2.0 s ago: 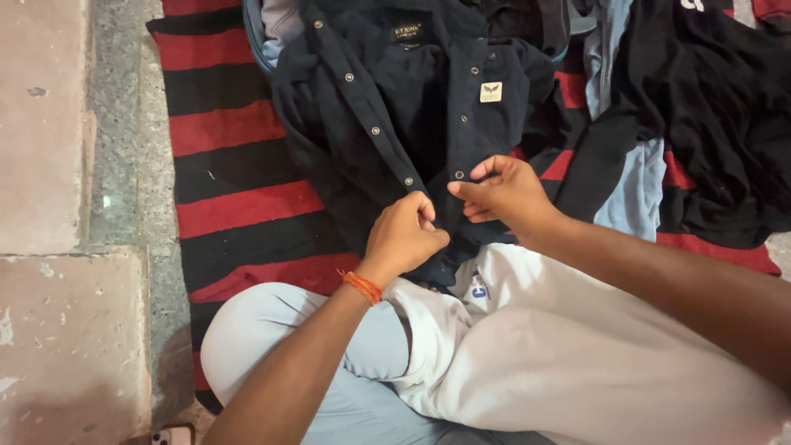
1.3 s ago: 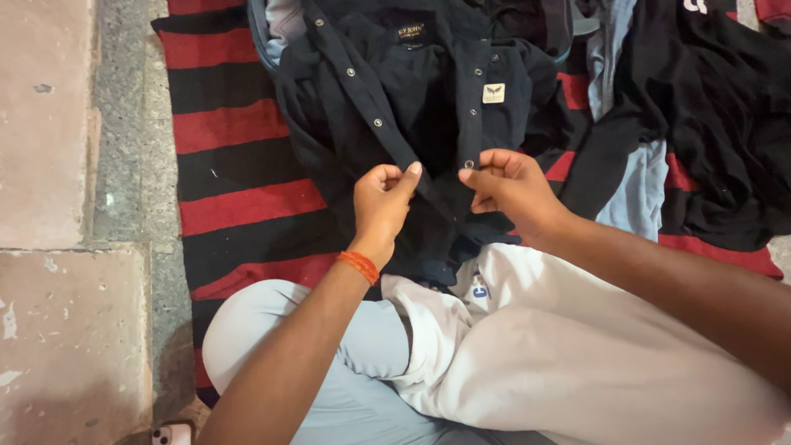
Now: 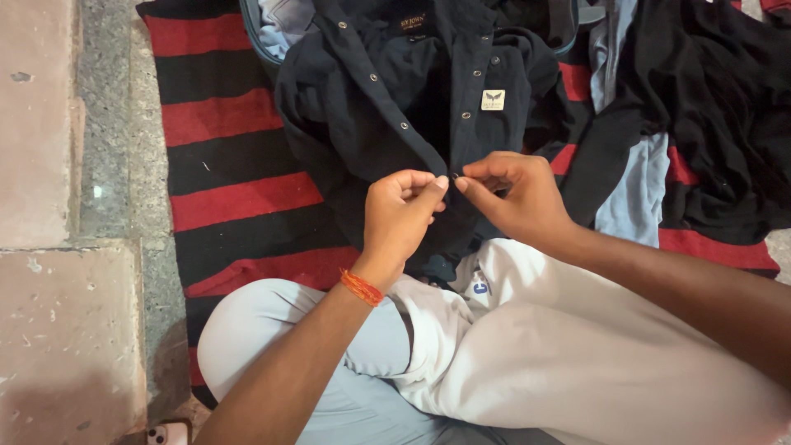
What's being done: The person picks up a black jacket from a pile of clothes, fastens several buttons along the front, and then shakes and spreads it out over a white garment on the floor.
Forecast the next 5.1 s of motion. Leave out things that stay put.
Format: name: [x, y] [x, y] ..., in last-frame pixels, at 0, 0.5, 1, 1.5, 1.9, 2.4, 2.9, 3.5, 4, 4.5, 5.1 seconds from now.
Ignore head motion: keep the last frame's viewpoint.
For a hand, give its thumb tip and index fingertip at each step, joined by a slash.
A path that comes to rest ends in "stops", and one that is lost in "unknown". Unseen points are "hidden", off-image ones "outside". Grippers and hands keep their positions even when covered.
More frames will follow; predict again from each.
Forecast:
black button-up jacket: [418, 119] [418, 120] [422, 121] [419, 124] [418, 124] [418, 121] [417, 122] [419, 125] [421, 127] [417, 134] [425, 140]
left hand: [443, 180]/[443, 183] [442, 183]/[443, 183] [445, 185]/[446, 186] [444, 184]/[446, 186] [444, 185]/[447, 186] [441, 200]/[453, 182] [438, 219]/[457, 179] [437, 222]/[459, 183] [438, 176]/[430, 182] [441, 196]/[418, 174] [465, 226]/[435, 186]
right hand: [462, 184]/[465, 178] [460, 190]/[462, 179] [462, 191]/[464, 182] [460, 192]/[461, 182] [459, 193]/[462, 180] [463, 190]/[465, 177] [465, 184]/[467, 173] [466, 188]/[469, 181] [447, 208]/[443, 199] [451, 210]/[447, 218] [459, 182]/[470, 189]

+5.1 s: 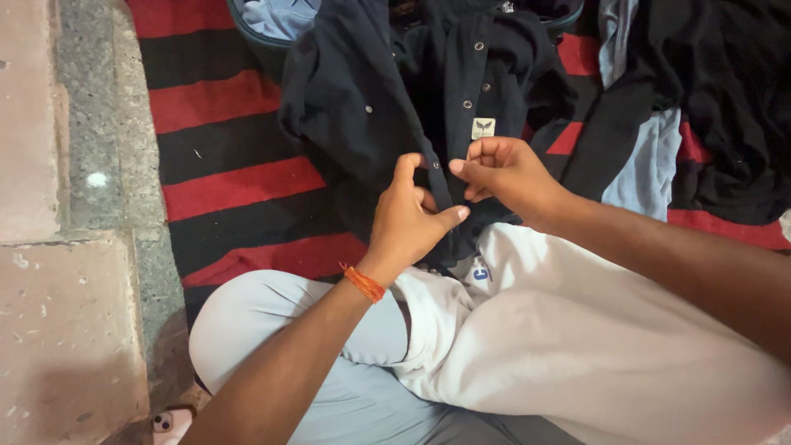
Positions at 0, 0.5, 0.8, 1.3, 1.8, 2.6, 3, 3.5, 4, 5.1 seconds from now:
left hand: [461, 211]/[429, 169] [451, 188]/[438, 179] [438, 175]/[434, 182] [437, 174]/[434, 175] [440, 178]/[435, 173] stops
right hand: [454, 165]/[467, 172] [454, 183]/[455, 182] [455, 184]/[452, 179] [453, 175]/[452, 171] [453, 174]/[457, 170] [456, 174]/[459, 168] [455, 175]/[458, 167] [455, 176]/[458, 168] [455, 176]/[456, 168] [457, 181]/[450, 167]

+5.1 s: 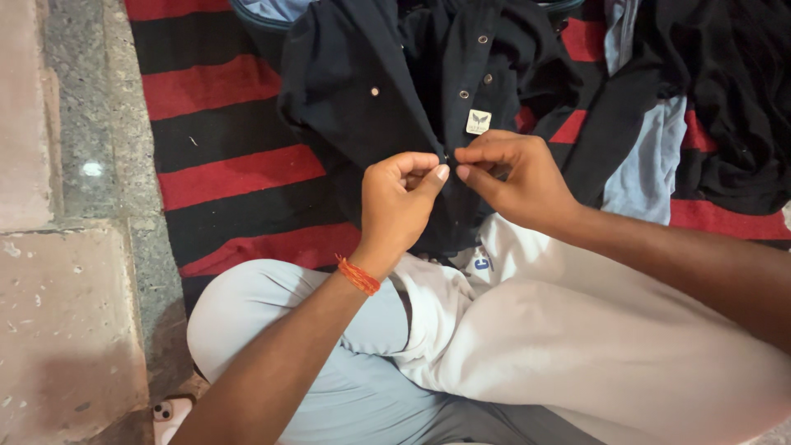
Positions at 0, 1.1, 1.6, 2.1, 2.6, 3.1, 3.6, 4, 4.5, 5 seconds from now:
black button-up jacket: [420, 110] [424, 107] [418, 106] [424, 124] [421, 135] [425, 135] [426, 134] [422, 135] stops
left hand: [446, 170]/[443, 163] [447, 168]/[443, 162] [438, 160]/[434, 155] [466, 214]/[462, 212] [485, 235]/[470, 242] [442, 178]/[440, 185] [432, 159]/[431, 162] [438, 162]/[434, 155] stops
right hand: [461, 172]/[454, 157] [460, 174]/[449, 162] [454, 172]/[442, 157] [461, 150]/[464, 152] [452, 196]/[451, 185] [453, 202]/[449, 180] [470, 153]/[465, 160] [463, 159]/[463, 152] [456, 165]/[480, 156] [456, 168]/[483, 167]

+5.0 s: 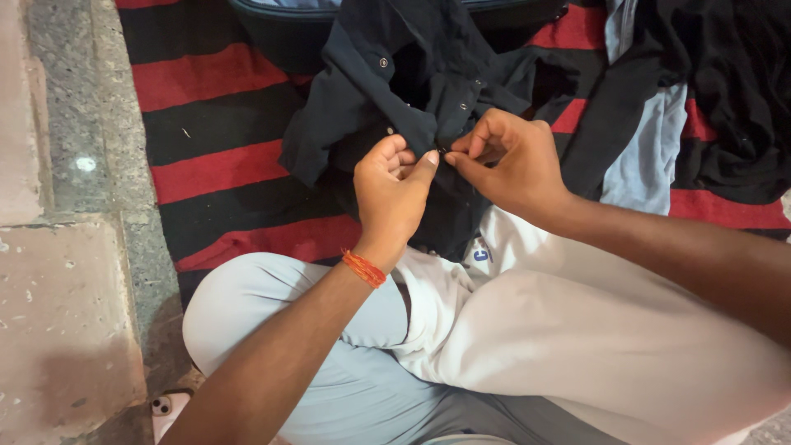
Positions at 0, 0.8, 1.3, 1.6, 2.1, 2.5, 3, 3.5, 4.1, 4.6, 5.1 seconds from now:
left hand: [436, 153]/[431, 145] [439, 154]/[433, 146] [440, 155]/[434, 149] [440, 155]/[435, 149] [438, 156]/[425, 142] [438, 157]/[434, 151] [439, 160]/[428, 149] [441, 155]/[428, 144] [456, 189]/[449, 174] [455, 171]/[449, 165] [436, 151]/[429, 160]
right hand: [453, 155]/[481, 154] [457, 158]/[480, 158] [456, 158]/[477, 158] [456, 161]/[478, 160] [462, 163]/[476, 161] [458, 163]/[472, 166] [456, 165]/[468, 169] [456, 160]/[476, 163] [461, 141]/[464, 131] [452, 157]/[461, 130] [446, 170]/[449, 136]

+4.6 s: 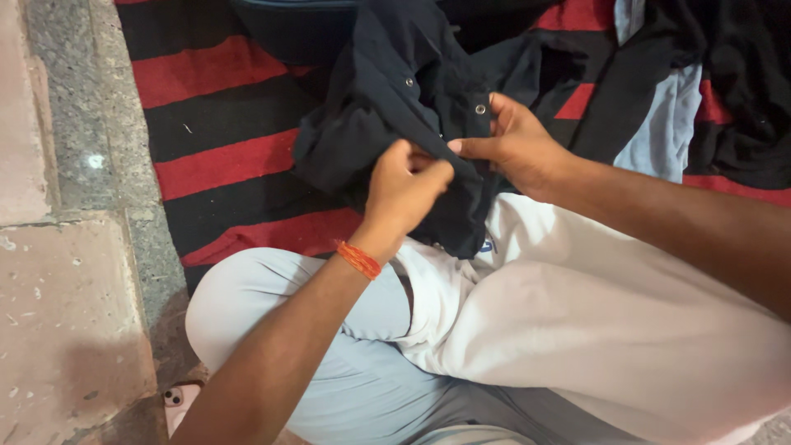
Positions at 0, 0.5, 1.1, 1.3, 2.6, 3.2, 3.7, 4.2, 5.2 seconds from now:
left hand: [456, 163]/[450, 157] [437, 143]/[431, 152] [435, 146]/[425, 146] [442, 148]/[427, 145] [438, 142]/[428, 133] [440, 142]/[434, 131] [441, 144]/[436, 132] [441, 144]/[439, 133] [445, 148]/[440, 141]
right hand: [453, 149]/[463, 121] [447, 162]/[450, 128] [465, 119]/[471, 129] [461, 127]/[459, 129] [455, 144]/[459, 136] [463, 145]/[459, 141] [463, 148]/[457, 141] [462, 151]/[458, 138] [459, 156]/[455, 144]

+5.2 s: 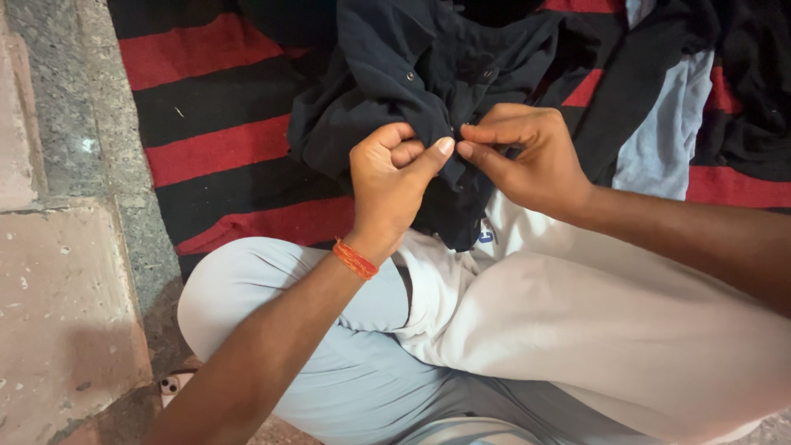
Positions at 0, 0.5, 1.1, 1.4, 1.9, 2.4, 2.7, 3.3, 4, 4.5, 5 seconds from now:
black button-up jacket: [425, 112] [429, 117] [452, 128] [438, 128] [440, 129] [441, 135] [443, 137] [447, 131] [443, 129] [437, 127] [437, 124]
left hand: [448, 142]/[443, 134] [451, 136]/[444, 129] [459, 118]/[426, 165] [402, 131]/[384, 79] [411, 138]/[406, 102] [413, 143]/[389, 89] [406, 114]/[392, 105] [431, 190]/[427, 156] [452, 142]/[443, 144] [454, 133]/[449, 139] [451, 131]/[456, 133]
right hand: [463, 150]/[458, 137] [474, 94]/[476, 124] [472, 134]/[464, 106] [480, 140]/[472, 117] [512, 75]/[482, 104] [521, 78]/[479, 90] [512, 81]/[525, 126] [507, 80]/[532, 103] [486, 117]/[488, 98] [475, 128]/[467, 111] [474, 133]/[467, 119]

